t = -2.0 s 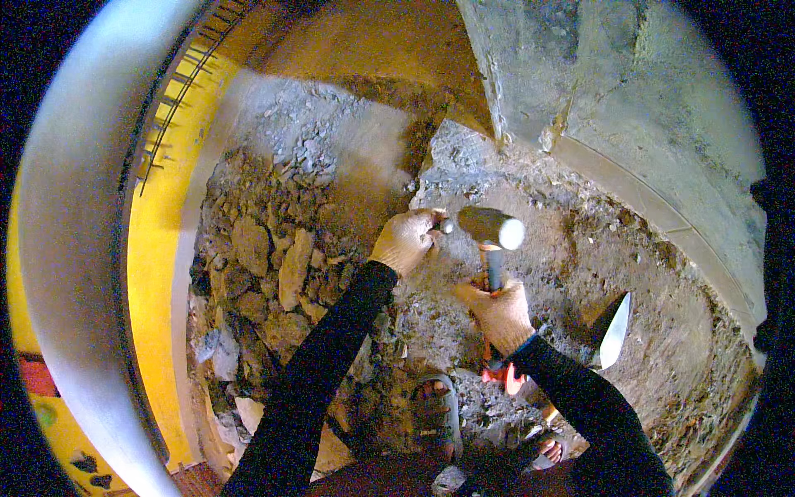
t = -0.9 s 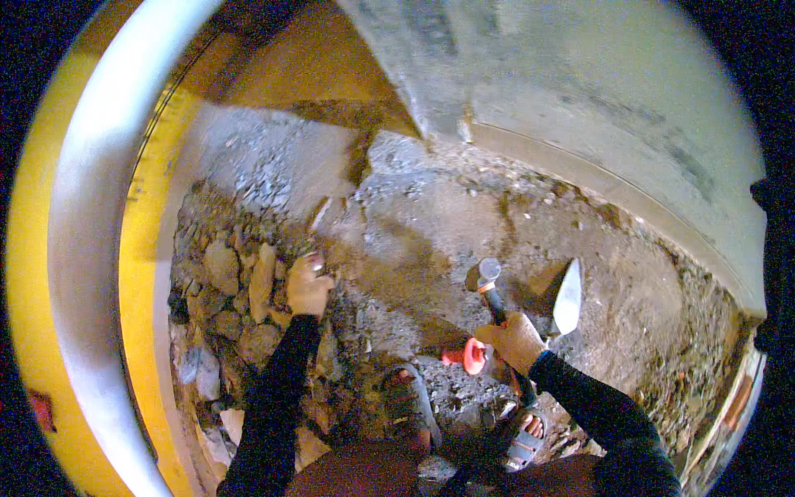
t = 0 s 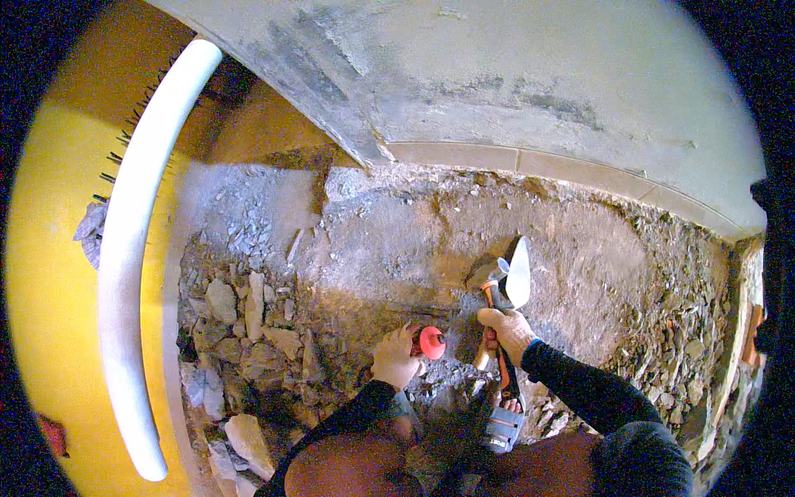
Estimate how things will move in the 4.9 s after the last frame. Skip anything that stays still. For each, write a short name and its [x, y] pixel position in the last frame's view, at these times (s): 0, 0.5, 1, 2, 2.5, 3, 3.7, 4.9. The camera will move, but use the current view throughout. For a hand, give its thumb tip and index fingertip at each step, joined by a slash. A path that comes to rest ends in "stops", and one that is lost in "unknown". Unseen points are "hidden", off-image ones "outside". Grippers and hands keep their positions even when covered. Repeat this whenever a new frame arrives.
small sledgehammer with orange and black handle: [493, 302] [497, 314] [511, 312] [516, 313] [514, 312] [484, 154] [445, 176] [455, 213]
chisel with red hand guard: [425, 343] [377, 247] [424, 215] [437, 225] [422, 168] [415, 162] [413, 160] [388, 163]
left hand: [423, 356]/[411, 330] [381, 243]/[383, 238] [437, 224]/[434, 211] [449, 236]/[452, 219] [447, 171]/[440, 169] [424, 165]/[409, 155] [435, 164]/[418, 149] [404, 166]/[392, 155]
right hand: [481, 313]/[486, 322] [482, 318]/[486, 328] [499, 327]/[515, 337] [507, 331]/[527, 346] [501, 330]/[520, 342] [443, 178]/[456, 163] [440, 201]/[452, 199] [440, 231]/[453, 236]

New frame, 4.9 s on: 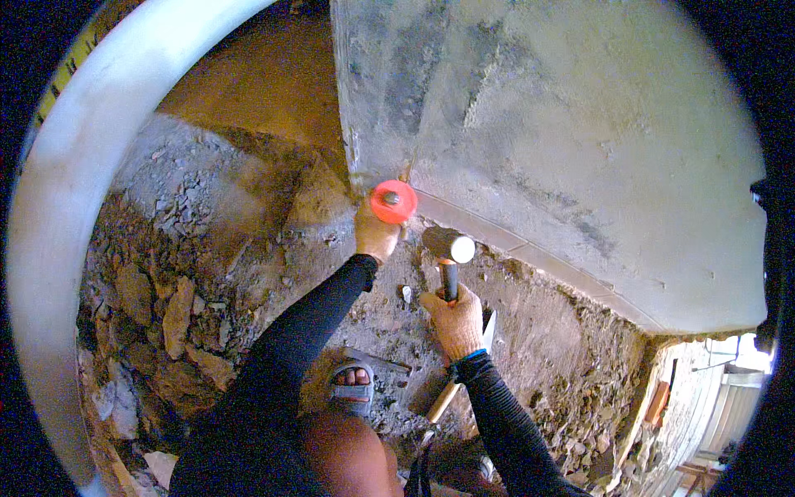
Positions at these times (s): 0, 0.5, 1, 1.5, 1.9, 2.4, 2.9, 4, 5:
small sledgehammer with orange and black handle: [448, 280] [487, 295] [550, 335] [538, 312] [513, 293] [549, 306] [556, 313] [490, 296] [452, 315]
chisel with red hand guard: [393, 203] [413, 212] [433, 220] [440, 229] [442, 229] [438, 226] [437, 232] [443, 229] [391, 297]
left hand: [401, 209]/[392, 191] [416, 215]/[417, 206] [432, 230]/[428, 214] [442, 233]/[438, 216] [443, 236]/[440, 217] [437, 232]/[434, 215] [441, 236]/[433, 220] [443, 236]/[436, 217] [394, 301]/[391, 277]
right hand: [429, 295]/[440, 301] [457, 307]/[465, 315] [495, 305]/[502, 305] [483, 299]/[487, 290] [471, 299]/[480, 305] [497, 296]/[505, 303] [504, 295]/[508, 298] [460, 291]/[469, 293] [427, 332]/[440, 338]

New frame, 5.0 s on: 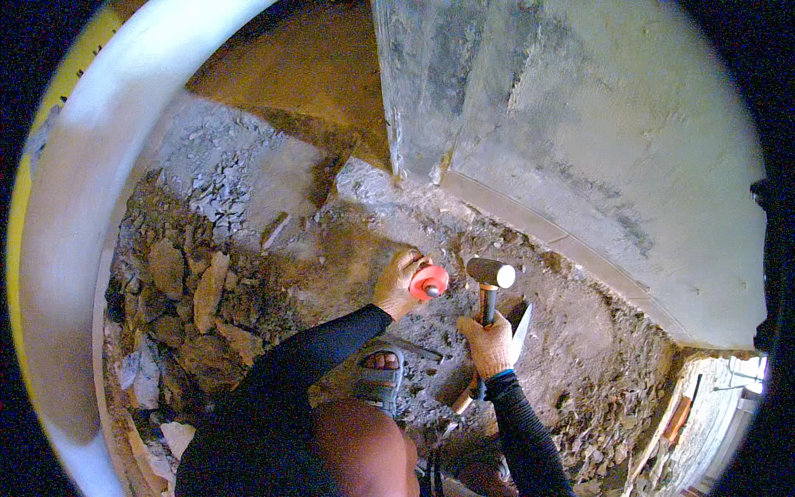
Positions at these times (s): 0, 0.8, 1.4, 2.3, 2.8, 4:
small sledgehammer with orange and black handle: [488, 304] [446, 322] [445, 326] [444, 328] [446, 325] [411, 286]
chisel with red hand guard: [427, 282] [397, 279] [391, 251] [372, 254] [373, 255] [378, 242]
left hand: [431, 287]/[429, 262] [412, 295]/[400, 283] [393, 265]/[394, 255] [374, 259]/[369, 249] [364, 261]/[364, 251] [360, 251]/[372, 236]
right hand: [461, 321]/[474, 328] [426, 343]/[438, 349] [425, 345]/[437, 349] [425, 345]/[438, 349] [432, 341]/[446, 342] [429, 281]/[435, 279]

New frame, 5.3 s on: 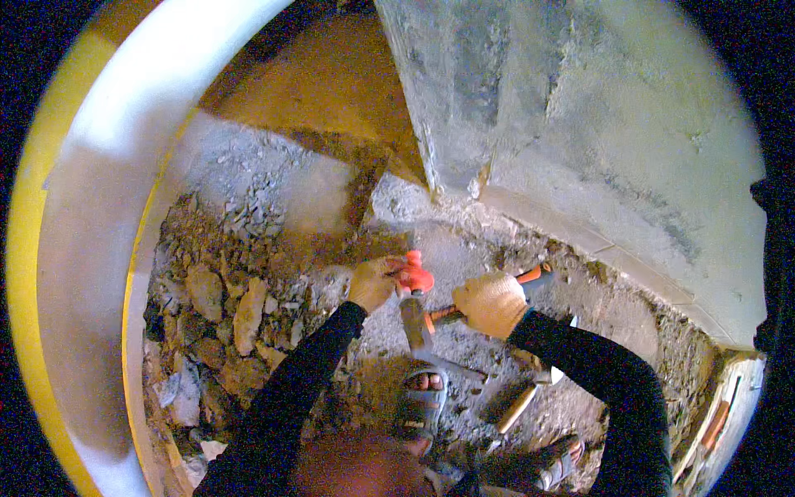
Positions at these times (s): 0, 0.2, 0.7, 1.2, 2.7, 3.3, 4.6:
small sledgehammer with orange and black handle: [447, 312] [452, 300] [447, 355] [453, 371] [489, 327] [451, 384] [461, 298]
left hand: [396, 280]/[407, 268] [393, 281]/[405, 269] [398, 283]/[406, 272] [401, 285]/[410, 274] [395, 424]/[387, 416] [367, 422]/[361, 419] [366, 421]/[359, 416]
right hand: [466, 311]/[469, 307] [468, 299]/[474, 298] [462, 353]/[467, 349] [458, 348]/[465, 343] [496, 340]/[506, 329] [467, 374]/[471, 369] [475, 298]/[482, 297]

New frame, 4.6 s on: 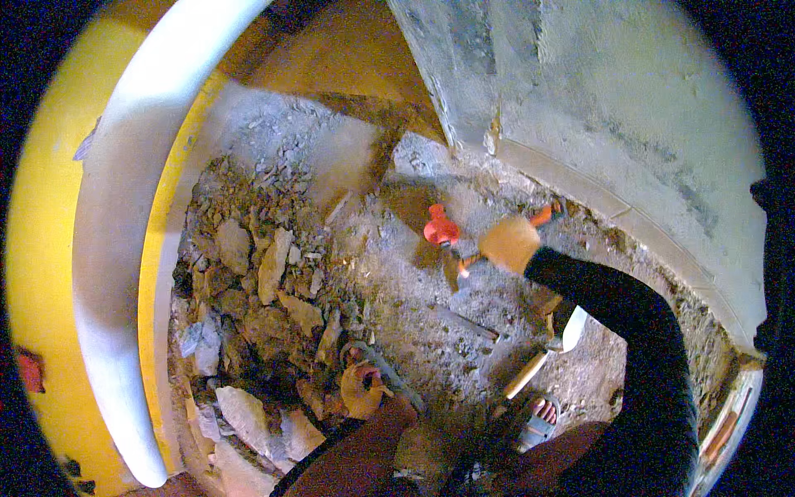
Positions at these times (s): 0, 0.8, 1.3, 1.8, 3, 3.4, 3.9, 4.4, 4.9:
small sledgehammer with orange and black handle: [478, 256] [476, 295] [496, 335] [516, 331] [519, 332] [476, 296] [470, 292] [463, 324] [470, 331]
chisel with red hand guard: [440, 226] [440, 226] [343, 257] [350, 254] [433, 223] [434, 224] stops
left hand: [378, 376]/[371, 370] [381, 370]/[376, 362] [331, 261]/[332, 247] [348, 269]/[345, 249] [435, 215]/[434, 217] [433, 211]/[433, 218] [429, 226]/[427, 227] stops
right hand: [492, 257]/[499, 256] [491, 300]/[501, 288] [510, 355]/[521, 343] [523, 357]/[519, 362] [523, 365]/[535, 361] [519, 295]/[525, 287] [510, 278]/[516, 276] [501, 293]/[505, 288] [498, 284]/[506, 279]

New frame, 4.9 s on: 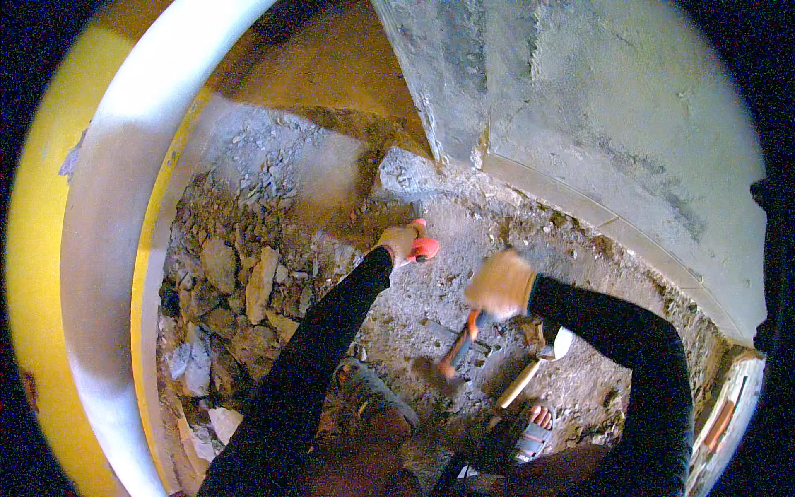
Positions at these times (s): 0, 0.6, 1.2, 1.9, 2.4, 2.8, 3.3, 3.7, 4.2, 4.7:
small sledgehammer with orange and black handle: [462, 344] [460, 295] [463, 365] [456, 316] [454, 344] [454, 340] [458, 343] [453, 324] [465, 356] [462, 323]
left hand: [417, 244]/[413, 241] [418, 239]/[412, 239] [416, 246]/[410, 245] [417, 252]/[421, 244] [416, 243]/[410, 244] [415, 235]/[416, 241] [417, 245]/[416, 238] [402, 236]/[403, 237] [385, 389]/[382, 383] [411, 404]/[408, 392]
right hand: [488, 297]/[495, 292] [497, 286]/[500, 283] [493, 317]/[494, 310] [492, 294]/[496, 291] [490, 309]/[491, 304] [488, 309]/[495, 305] [491, 298]/[496, 295] [492, 290]/[494, 286] [492, 317]/[495, 311] [499, 288]/[500, 282]

